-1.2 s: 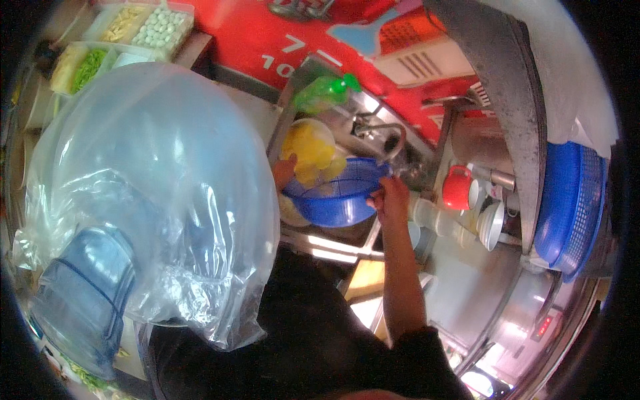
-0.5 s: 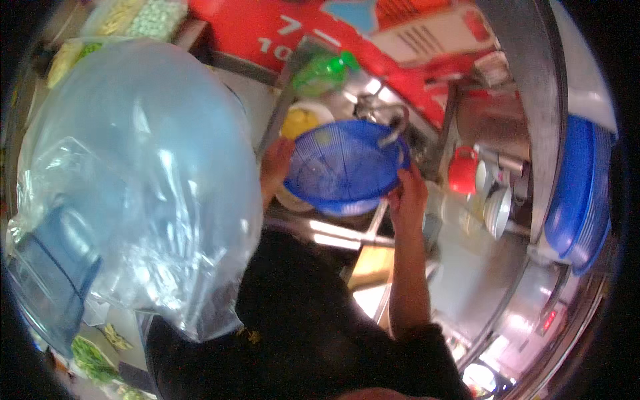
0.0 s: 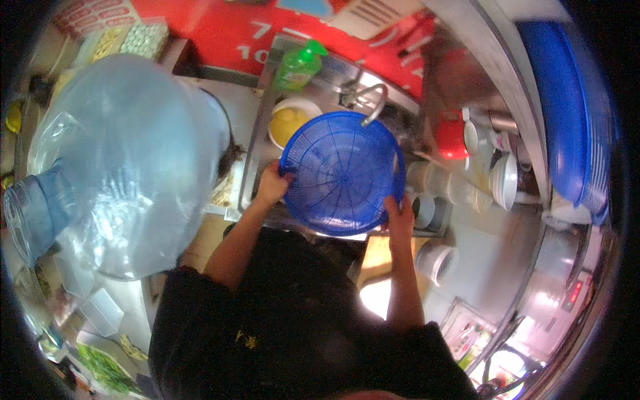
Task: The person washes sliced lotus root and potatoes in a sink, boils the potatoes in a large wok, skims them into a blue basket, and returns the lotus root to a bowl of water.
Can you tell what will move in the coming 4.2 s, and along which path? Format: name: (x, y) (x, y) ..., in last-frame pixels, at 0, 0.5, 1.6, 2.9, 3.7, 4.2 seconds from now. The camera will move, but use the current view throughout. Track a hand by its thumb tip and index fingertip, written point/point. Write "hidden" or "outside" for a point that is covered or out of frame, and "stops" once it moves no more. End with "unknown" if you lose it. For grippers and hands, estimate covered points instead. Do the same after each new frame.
blue plastic basket: (342, 173) (415, 198) stops
white bowl of sliced lotus root: (291, 185) (292, 176) (291, 180) (266, 204) (263, 205) (264, 210)
white bowl of sliced potatoes: (293, 122) (293, 122) (293, 122) (293, 122) (292, 151) (295, 154)
left hand: (296, 173)/(293, 161) (280, 184)/(279, 179) (274, 173)/(275, 160) (233, 224)/(229, 217) (232, 225)/(226, 215) (231, 229)/(224, 221)
right hand: (387, 199)/(389, 190) (393, 228)/(386, 227) (304, 202)/(308, 206) (304, 188)/(304, 190) (302, 167)/(304, 163) (283, 149)/(283, 146)

